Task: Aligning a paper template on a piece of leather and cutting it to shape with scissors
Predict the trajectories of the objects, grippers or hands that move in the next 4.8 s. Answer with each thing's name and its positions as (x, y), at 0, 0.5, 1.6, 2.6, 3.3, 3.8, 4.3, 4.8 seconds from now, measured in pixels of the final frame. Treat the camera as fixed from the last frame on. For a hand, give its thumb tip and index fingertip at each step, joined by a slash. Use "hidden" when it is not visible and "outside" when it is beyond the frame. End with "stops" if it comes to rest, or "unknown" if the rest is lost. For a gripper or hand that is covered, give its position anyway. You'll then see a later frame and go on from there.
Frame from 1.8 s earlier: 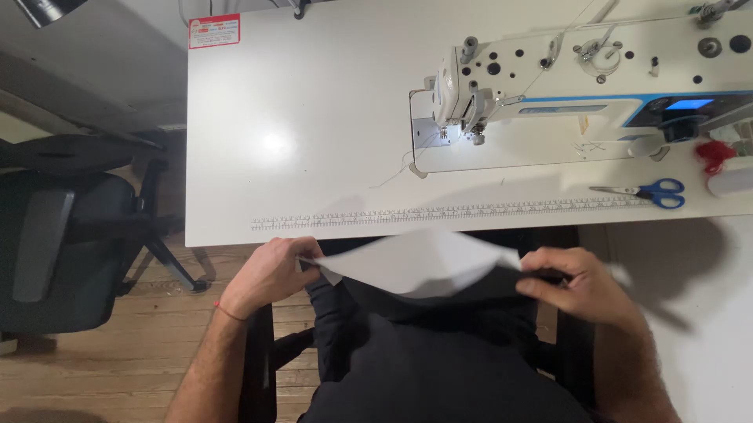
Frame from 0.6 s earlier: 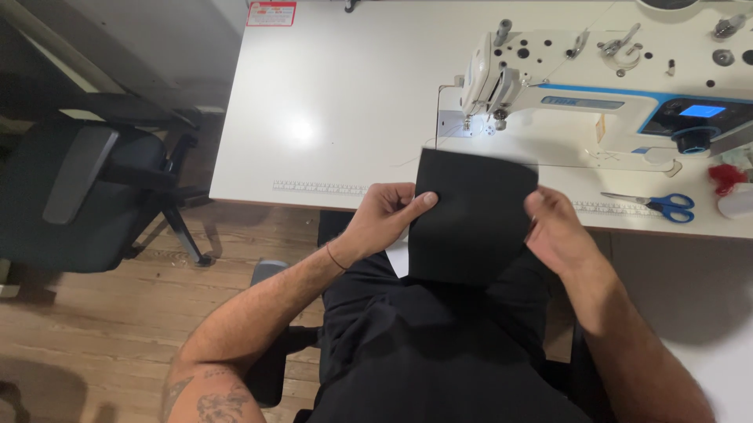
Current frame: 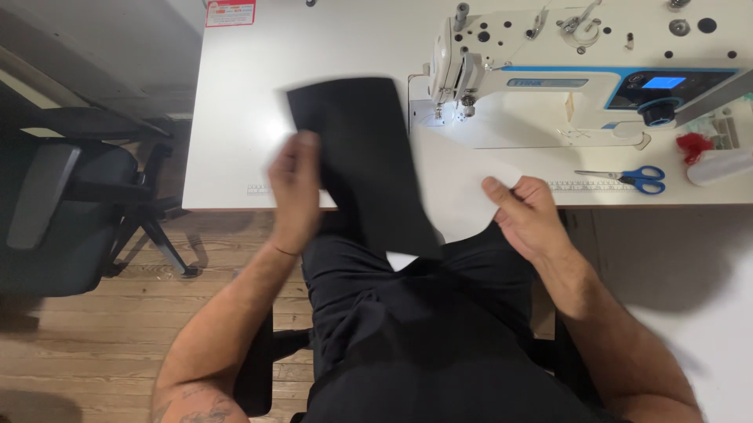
white paper template: (456, 194) (462, 187) (438, 231) (433, 212) (430, 180) (432, 186) stops
black leather piece: (362, 162) (303, 160) (383, 170) (442, 131) (436, 137) stops
left hand: (302, 140)/(316, 146) (239, 121)/(255, 136) (377, 163)/(379, 154) (381, 183)/(388, 189) (369, 178)/(378, 192) (369, 181)/(377, 190) (369, 180)/(358, 201) (367, 178)/(363, 202)
right hand: (495, 187)/(486, 184) (504, 180)/(505, 172) (461, 149)/(459, 143) (451, 155)/(473, 137) (484, 145)/(498, 153) (486, 149)/(499, 152) (481, 146)/(527, 177) (481, 146)/(529, 178)

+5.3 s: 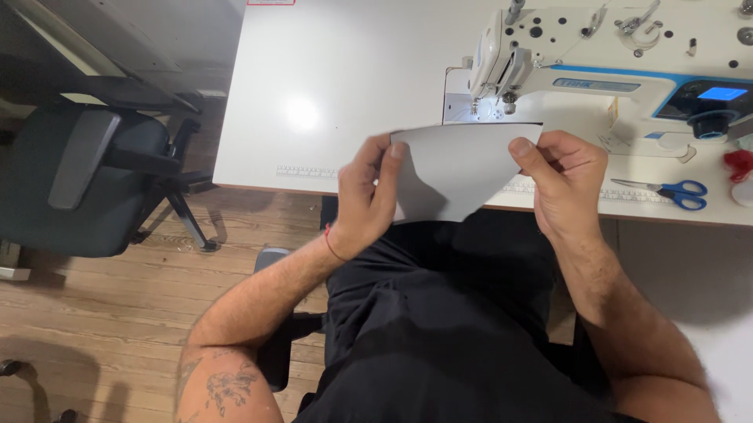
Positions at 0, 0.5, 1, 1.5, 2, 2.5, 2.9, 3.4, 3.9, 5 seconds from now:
white paper template: (453, 172) (297, 143) (373, 159) (391, 165) (387, 156) (387, 156) (385, 152) (389, 155) (384, 149) (390, 145)
left hand: (393, 149)/(404, 149) (427, 92)/(433, 96) (457, 131)/(459, 120) (408, 211)/(426, 174) (406, 204)/(426, 172) (406, 200)/(426, 168) (433, 185)/(441, 136) (437, 123)/(422, 70) (460, 179)/(453, 143) (466, 146)/(465, 124)
right hand: (514, 141)/(525, 150) (437, 172)/(440, 178) (464, 192)/(463, 201) (467, 194)/(472, 204) (475, 213)/(475, 187) (474, 204)/(476, 187) (468, 206)/(471, 173) (470, 208)/(470, 168) (466, 203)/(472, 166) (473, 145)/(473, 137)

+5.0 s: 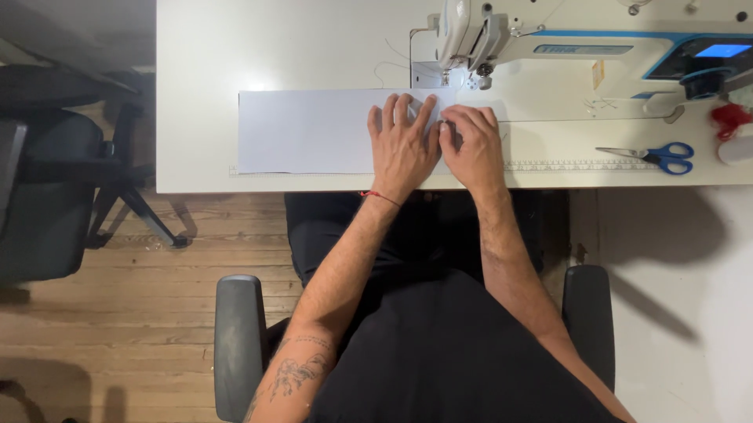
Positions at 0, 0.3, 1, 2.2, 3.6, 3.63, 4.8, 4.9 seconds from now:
right hand: (444, 124)/(443, 115) (442, 123)/(442, 104) (446, 117)/(444, 96) (480, 120)/(466, 108) (501, 113)/(482, 124) (502, 113)/(482, 125) (494, 117)/(479, 131) (494, 117)/(477, 131)

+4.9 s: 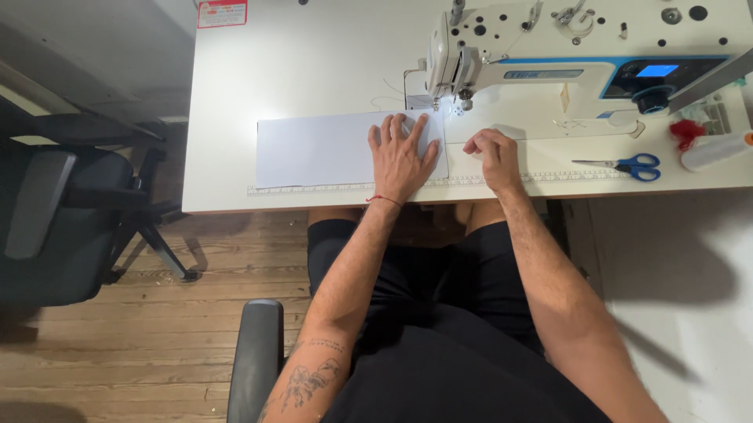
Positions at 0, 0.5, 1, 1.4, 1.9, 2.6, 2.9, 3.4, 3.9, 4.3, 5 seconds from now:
right hand: (476, 135)/(464, 149) (510, 156)/(498, 165) (534, 156)/(528, 159) (562, 149)/(575, 134) (567, 151)/(613, 113) (568, 154)/(603, 120) (568, 154)/(598, 122) (569, 158)/(598, 123) (552, 151)/(602, 114) (436, 216)/(440, 166) (432, 215)/(439, 165)

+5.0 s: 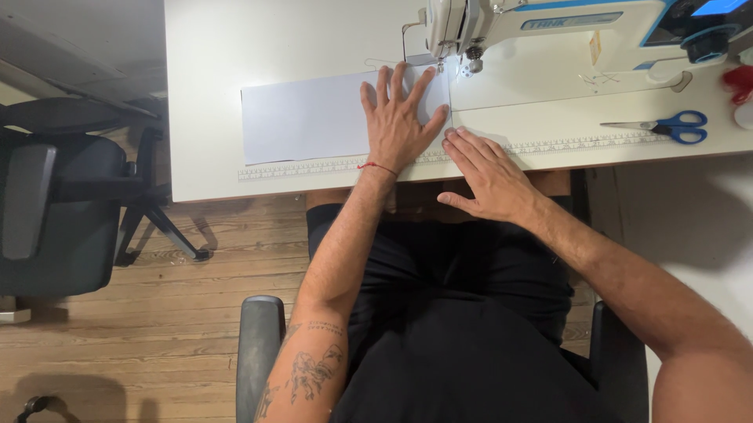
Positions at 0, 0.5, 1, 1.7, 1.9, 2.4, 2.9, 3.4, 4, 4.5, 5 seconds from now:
white paper template: (346, 115) (345, 114) (344, 112) (344, 106) (344, 105) (343, 103) (344, 100) (343, 95) (342, 91) stops
left hand: (445, 107)/(431, 70) (444, 105)/(430, 67) (446, 104)/(430, 64) (445, 97)/(428, 59) (446, 97)/(428, 59) (445, 94)/(427, 58) (444, 90)/(426, 55) (444, 88)/(424, 52) (420, 76)/(423, 45) (419, 71)/(423, 41) (422, 68)/(423, 40)
right hand: (439, 197)/(445, 140) (436, 194)/(445, 138) (434, 191)/(445, 136) (432, 187)/(445, 130) (431, 186)/(445, 129) (430, 182)/(444, 125) (429, 178)/(444, 123) (427, 175)/(443, 120) (425, 171)/(442, 117) (424, 166)/(442, 113) (421, 163)/(440, 110)

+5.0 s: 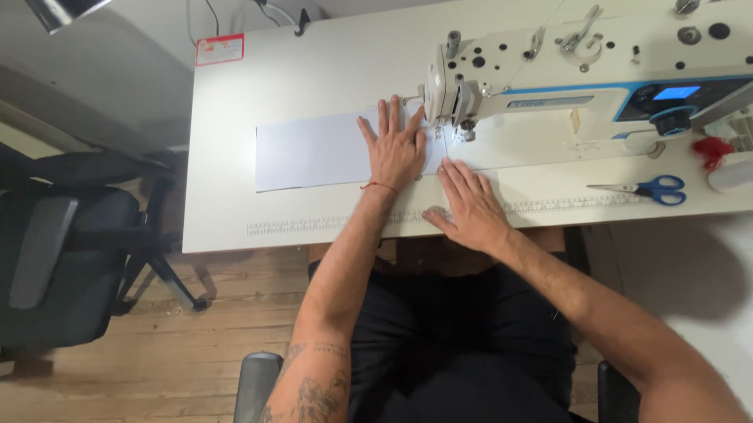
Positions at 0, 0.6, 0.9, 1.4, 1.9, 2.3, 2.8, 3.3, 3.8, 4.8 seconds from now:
white paper template: (351, 148) (351, 145) (351, 144) (350, 140) (351, 137) (350, 134) (350, 132) (348, 130) stops
left hand: (424, 133)/(424, 110) (421, 129)/(423, 106) (422, 127)/(423, 105) (422, 124)/(424, 99) (420, 122)/(424, 96) (420, 119)/(425, 92) (420, 118)/(424, 89) (419, 114)/(424, 86) (417, 111)/(424, 83) (417, 107)/(424, 80)
right hand: (424, 218)/(440, 170) (420, 210)/(440, 167) (418, 208)/(440, 167) (421, 205)/(440, 159) (420, 201)/(439, 156) (419, 199)/(439, 155) (420, 196)/(439, 152) (420, 192)/(438, 149) (429, 188)/(444, 150) (559, 181)/(593, 148)

